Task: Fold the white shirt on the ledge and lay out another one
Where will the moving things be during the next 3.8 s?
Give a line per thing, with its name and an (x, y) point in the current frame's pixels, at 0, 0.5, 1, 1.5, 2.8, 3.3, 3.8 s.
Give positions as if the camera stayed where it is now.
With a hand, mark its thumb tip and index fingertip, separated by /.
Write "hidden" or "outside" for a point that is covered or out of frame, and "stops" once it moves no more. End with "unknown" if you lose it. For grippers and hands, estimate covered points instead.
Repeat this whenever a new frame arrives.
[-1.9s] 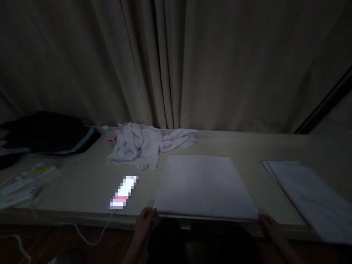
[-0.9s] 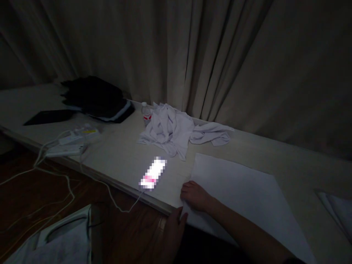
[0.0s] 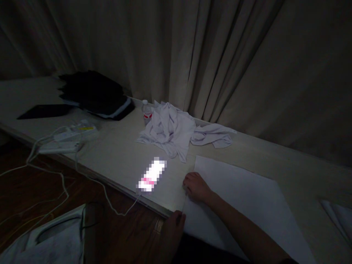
left hand: (186, 215)/(187, 218) (189, 202)/(188, 202) (188, 204)/(190, 204) (192, 208)/(193, 208) unknown
right hand: (188, 188)/(185, 185) (198, 162)/(193, 161) (206, 164)/(202, 161) (213, 163)/(209, 161) (201, 156)/(200, 156) (198, 158)/(198, 157) (199, 156)/(195, 154)

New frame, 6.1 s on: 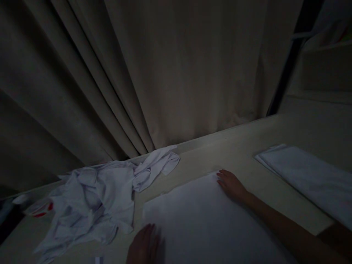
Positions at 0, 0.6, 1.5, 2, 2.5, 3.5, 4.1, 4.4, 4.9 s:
white shirt folded into a square: (202, 231) (203, 223) (210, 216) (215, 210) (215, 209) (232, 208) (236, 210) (238, 209) (226, 212)
left hand: (155, 240)/(155, 228) (162, 197)/(163, 198) (193, 180)/(192, 178) (224, 170)/(220, 168) (221, 168)/(221, 168) (228, 165)/(227, 164) (223, 162)/(223, 159) (224, 161)/(222, 158) (225, 168)/(223, 166)
right hand: (219, 181)/(217, 175) (210, 176)/(210, 178) (262, 204)/(260, 201) unknown

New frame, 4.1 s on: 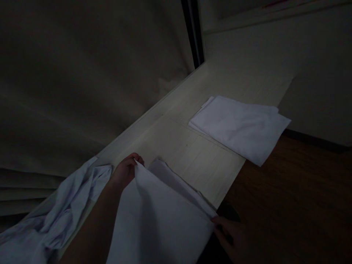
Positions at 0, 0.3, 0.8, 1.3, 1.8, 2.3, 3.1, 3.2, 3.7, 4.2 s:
white shirt folded into a square: (150, 227) (150, 226) (149, 226) (146, 227) (143, 236) (147, 224) (149, 223) (149, 224) (148, 228) (151, 230)
left hand: (137, 165)/(135, 161) (135, 165)/(132, 162) (154, 162)/(155, 158) (150, 169)/(151, 166) (128, 182)/(119, 189) (153, 157)/(150, 160) (217, 206)/(216, 205) (223, 212)/(219, 209) (222, 218)/(217, 213) (196, 174)/(197, 174)
right hand: (216, 230)/(208, 223) (218, 225)/(211, 213) (216, 223)/(209, 213) (218, 225)/(213, 212) (218, 225)/(211, 217) (218, 214)/(217, 214) (223, 218)/(221, 214) (223, 218)/(222, 216) (220, 216)/(220, 219) (222, 214)/(222, 216)

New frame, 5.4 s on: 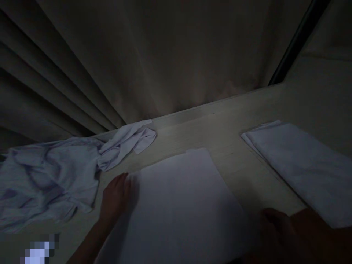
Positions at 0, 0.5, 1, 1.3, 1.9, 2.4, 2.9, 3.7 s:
white shirt folded into a square: (179, 209) (163, 213) (165, 212) (166, 208) (163, 207) (163, 205) (164, 203) (163, 195)
left hand: (133, 180)/(133, 172) (125, 193)/(120, 183) (126, 182)/(128, 175) (128, 176)/(129, 177) (129, 172)/(130, 175) (133, 178)/(134, 174) (135, 181)/(130, 172) (127, 183)/(123, 174)

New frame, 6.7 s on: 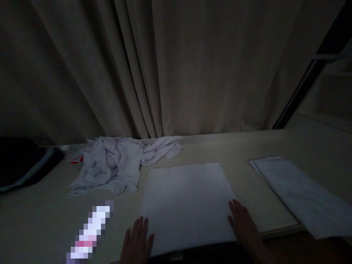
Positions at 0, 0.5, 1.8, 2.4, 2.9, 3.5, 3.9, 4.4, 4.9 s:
white shirt folded into a square: (190, 202) (189, 202) (188, 193) (187, 194) (188, 193) (188, 195) (189, 197) stops
left hand: (149, 239)/(148, 221) (157, 204)/(152, 193) (163, 171)/(163, 172) (163, 168)/(161, 170) (166, 174)/(164, 171) (162, 178)/(159, 172) (157, 186)/(155, 177) (158, 181)/(154, 172) (156, 180)/(152, 172)
right hand: (229, 218)/(230, 204) (220, 193)/(221, 181) (206, 165)/(205, 167) (206, 164)/(206, 165) (204, 166)/(204, 164) (206, 170)/(206, 164) (216, 175)/(217, 167) (213, 173)/(215, 164) (215, 173)/(216, 162)

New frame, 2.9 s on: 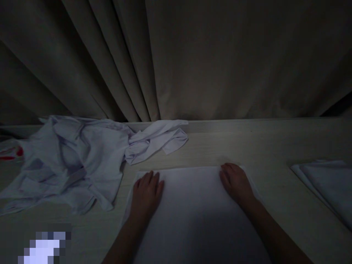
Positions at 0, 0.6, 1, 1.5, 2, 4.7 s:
white shirt folded into a square: (197, 221) (197, 223) (197, 224) (197, 227) (197, 234) (194, 239)
left hand: (161, 183)/(158, 175) (155, 189)/(151, 176) (146, 201)/(143, 184) (147, 193)/(143, 177) (144, 193)/(139, 177) unknown
right hand: (222, 172)/(221, 166) (224, 178)/(225, 167) (239, 186)/(240, 172) (237, 183)/(239, 168) (241, 185)/(243, 168) (133, 179)/(138, 177)

